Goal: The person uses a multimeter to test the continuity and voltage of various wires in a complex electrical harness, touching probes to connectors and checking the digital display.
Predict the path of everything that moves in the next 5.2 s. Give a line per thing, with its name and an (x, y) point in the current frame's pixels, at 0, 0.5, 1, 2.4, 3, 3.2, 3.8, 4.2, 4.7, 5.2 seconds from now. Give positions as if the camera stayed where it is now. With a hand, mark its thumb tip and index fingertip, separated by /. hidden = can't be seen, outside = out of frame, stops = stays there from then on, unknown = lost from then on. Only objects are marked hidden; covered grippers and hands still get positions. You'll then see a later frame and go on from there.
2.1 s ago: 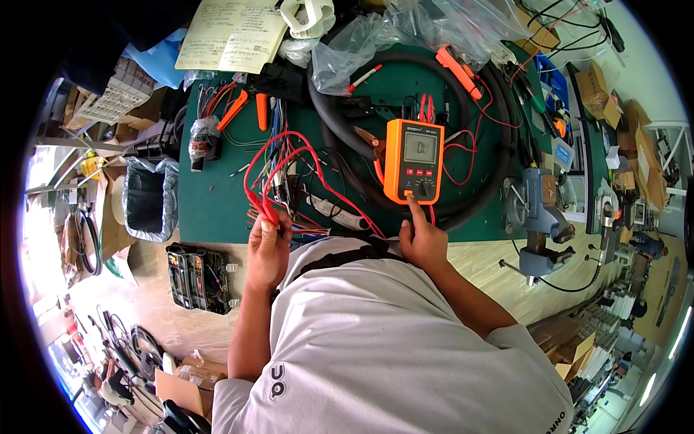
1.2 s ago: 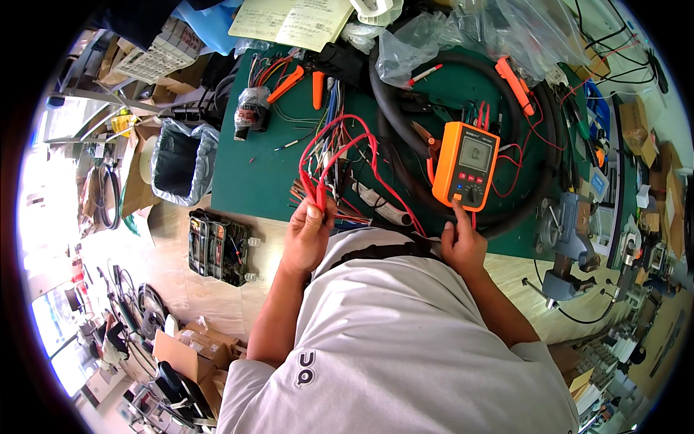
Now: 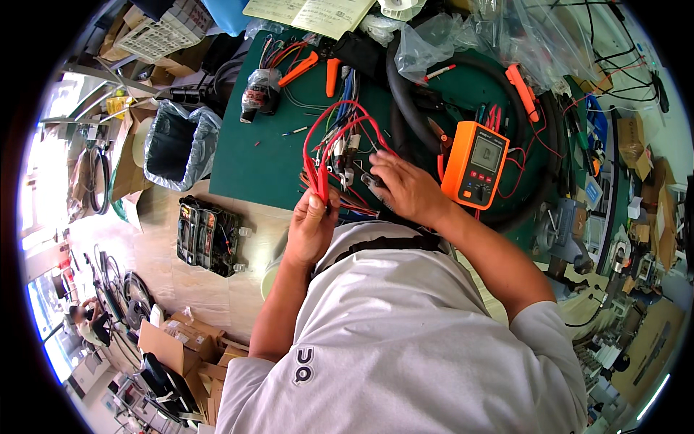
red test clip with lead: (319, 181) (321, 182) (320, 184) (314, 183) (315, 182) (315, 181) (313, 184) (310, 172) (326, 176) (351, 193)
black test clip with lead: (369, 178) (365, 180) (358, 177) (365, 182) (369, 186) (364, 190) (347, 194) stops
multicolored wire harness: (340, 174) (341, 175) (339, 174) (338, 173) (339, 172) (340, 173) (337, 174) (338, 173) (344, 170) (327, 180)
left hand: (312, 195)/(332, 199) (312, 196)/(333, 200) (312, 197)/(331, 201) (307, 195)/(329, 199) (307, 194)/(330, 197) (307, 197)/(329, 198) (305, 198)/(326, 200) (305, 186)/(326, 189) (319, 194)/(338, 193) (346, 214)/(364, 209)
right hand: (375, 188)/(375, 167) (369, 194)/(381, 197) (359, 185)/(372, 191) (363, 192)/(371, 183) (370, 202)/(389, 203) (367, 210)/(390, 210) (348, 187)/(373, 194) (436, 217)/(442, 230) (379, 208)/(380, 176) (345, 211)/(341, 193)

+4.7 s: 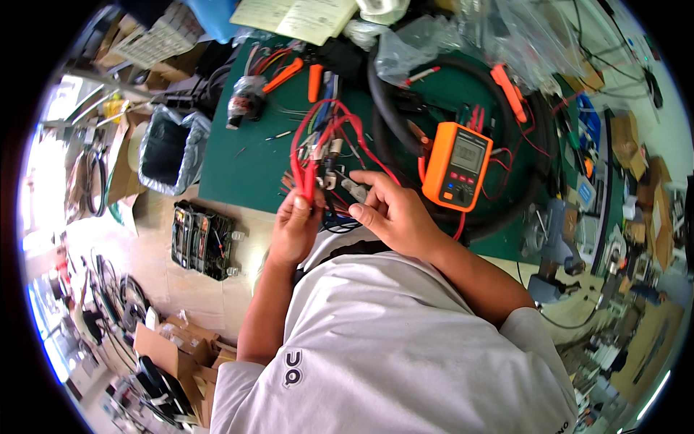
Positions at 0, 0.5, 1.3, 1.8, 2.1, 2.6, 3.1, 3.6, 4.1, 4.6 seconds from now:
red test clip with lead: (306, 180) (328, 196) (382, 192) (379, 194) (370, 190) (286, 179) (280, 178) (269, 187) (269, 181) (277, 178)
multicolored wire harness: (323, 174) (306, 184) (325, 180) (326, 179) (327, 177) (320, 199) (318, 151) (320, 146) (322, 145) (326, 140)
left hand: (299, 197)/(318, 197) (324, 217)/(343, 212) (293, 189)/(299, 177) (297, 168)/(304, 178) (299, 175)/(306, 181) (295, 206)/(305, 199) (300, 205)/(307, 200) (300, 208)/(305, 204) (296, 207)/(302, 201) (292, 206)/(300, 204)
right hand: (356, 211)/(357, 179) (322, 214)/(319, 197) (377, 173)/(382, 178) (373, 174)/(379, 180) (367, 170)/(370, 174) (274, 173)/(284, 173) (269, 185)/(282, 178) (267, 194)/(272, 182) (267, 190)/(274, 178) (275, 197)/(281, 176)

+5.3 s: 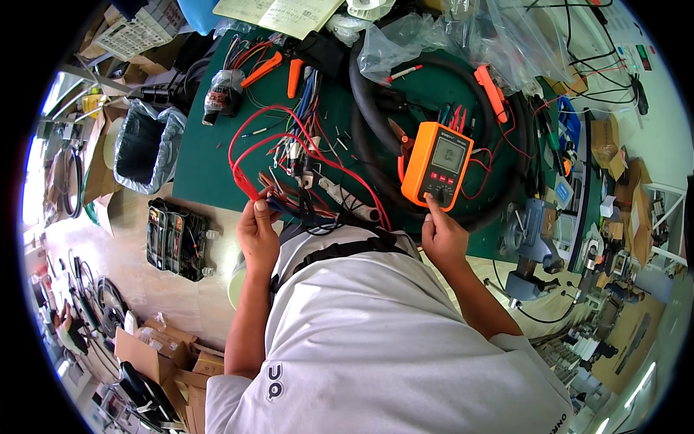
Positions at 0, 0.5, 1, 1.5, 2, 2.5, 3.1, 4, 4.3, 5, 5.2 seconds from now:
red test clip with lead: (245, 184) (245, 183) (245, 176) (241, 175) (239, 175) (241, 173) (342, 157) (348, 155) stops
black test clip with lead: (306, 202) (306, 202) (306, 202) (306, 202) (306, 202) (306, 202) (306, 202) (324, 199) (334, 186) stops
multicolored wire harness: (291, 181) (292, 177) (296, 148) (295, 147) (294, 147) (297, 145) (293, 184) (297, 184) (298, 181) (296, 182) (289, 182)
left hand: (260, 199)/(272, 187) (258, 200)/(271, 188) (262, 203)/(272, 194) (262, 203)/(274, 200) (263, 206)/(274, 205) (263, 204)/(274, 201) (270, 201)/(273, 189) (266, 178)/(282, 177) (250, 172)/(262, 168) (278, 178)/(287, 186) (274, 179)/(280, 184)
right hand: (431, 218)/(429, 195) (324, 201)/(322, 176) (231, 194)/(239, 162) (243, 184)/(252, 177) (241, 187)/(249, 175) (242, 186)/(250, 172) (328, 132)/(327, 138) (325, 214)/(348, 207) (336, 204)/(360, 203) (336, 210)/(358, 206) (335, 212)/(355, 206)

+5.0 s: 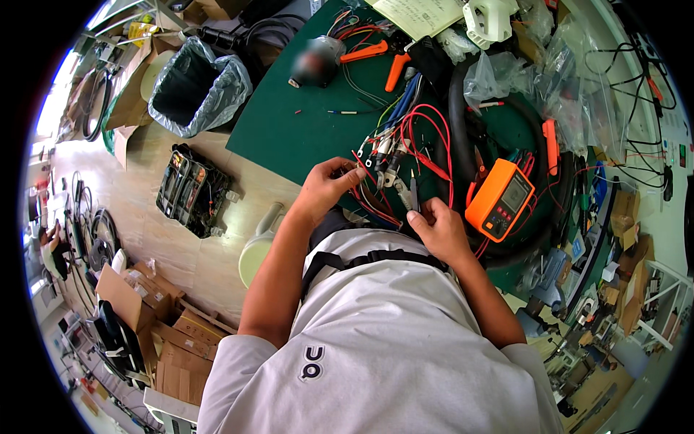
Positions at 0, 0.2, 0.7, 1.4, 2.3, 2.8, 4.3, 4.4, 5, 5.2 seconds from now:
red test clip with lead: (432, 166) (432, 166) (432, 166) (432, 166) (432, 166) (431, 167) (389, 138) (391, 138) (417, 143) (404, 144)
black test clip with lead: (414, 193) (413, 193) (412, 193) (410, 198) (397, 189) (385, 190) hidden hidden hidden hidden
left hand: (361, 167)/(361, 176) (364, 168)/(358, 173) (349, 150)/(347, 139) (375, 145)/(374, 148) (371, 147)/(363, 146) (336, 152)/(344, 155) (360, 180)/(358, 172) (359, 177)/(356, 169) (367, 175)/(367, 174) (381, 180)/(384, 180)
right hand: (408, 215)/(425, 216) (407, 216)/(423, 215) (407, 216)/(422, 212) (406, 215)/(416, 215) (394, 200)/(405, 208) (427, 180)/(439, 157) (395, 126)/(393, 131) (400, 125)/(397, 130) (428, 128)/(421, 134) (419, 129)/(411, 135)

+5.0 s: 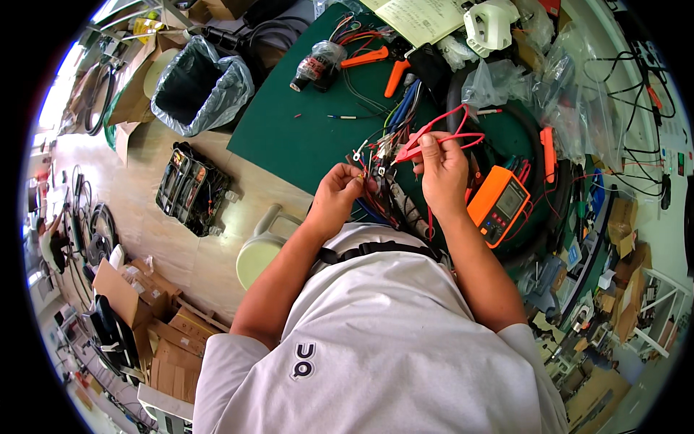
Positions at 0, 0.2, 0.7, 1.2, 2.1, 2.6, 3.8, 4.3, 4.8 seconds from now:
red test clip with lead: (413, 149) (401, 150) (400, 164) (399, 168) (400, 163) (400, 170) (399, 165) (374, 157) (369, 152)
multicolored wire harness: (380, 179) (379, 178) (380, 179) (375, 171) (373, 160) (376, 165) (374, 163) (374, 173) (377, 165)
left hand: (364, 179)/(364, 178) (378, 185)/(381, 185) (381, 190)/(384, 190) (377, 189)/(381, 188) (374, 183)/(377, 180) (378, 189)/(378, 184) (374, 181)/(380, 177) (367, 175)/(375, 172) (365, 173)/(371, 171)
right hand: (425, 135)/(417, 140) (416, 135)/(408, 141) (407, 148)/(405, 153) (401, 150)/(401, 152) (398, 151)/(400, 154) (404, 154)/(401, 158) (409, 162)/(412, 155) (463, 256)/(481, 236) (458, 256)/(474, 239)

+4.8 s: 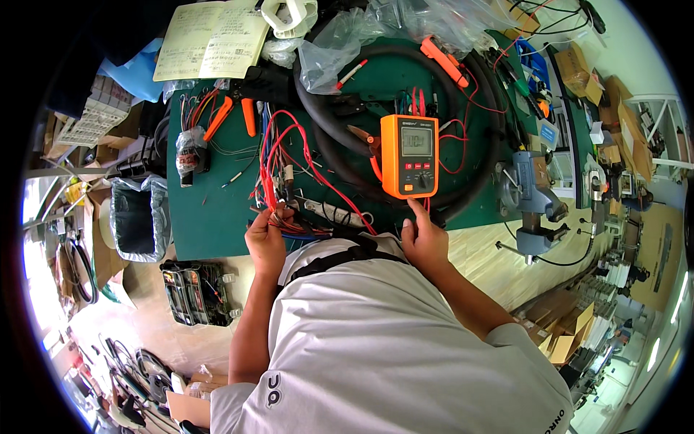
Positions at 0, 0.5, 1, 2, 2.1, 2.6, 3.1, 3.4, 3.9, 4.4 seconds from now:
red test clip with lead: (269, 191) (269, 191) (275, 191) (347, 188) (373, 196) (326, 212) (311, 197) stops
multicolored wire harness: (280, 199) (280, 198) (285, 199) (278, 203) (276, 200) (276, 190) (277, 176) (280, 178) (281, 180) (285, 184)
left hand: (276, 211)/(282, 205) (276, 212)/(281, 205) (279, 212)/(285, 204) (271, 213)/(273, 208) (250, 199)/(248, 195) (272, 157)/(260, 155) (270, 139)/(272, 154) (266, 142)/(269, 157) (254, 143)/(263, 151) (264, 150)/(257, 158)
right hand: (407, 223)/(411, 198) (407, 231)/(408, 212) outside (377, 138)/(366, 161) (372, 160)/(379, 178) (338, 218)/(356, 196) (279, 131)/(293, 135) (273, 135)/(283, 147) (281, 142)/(283, 151) (298, 143)/(302, 150)

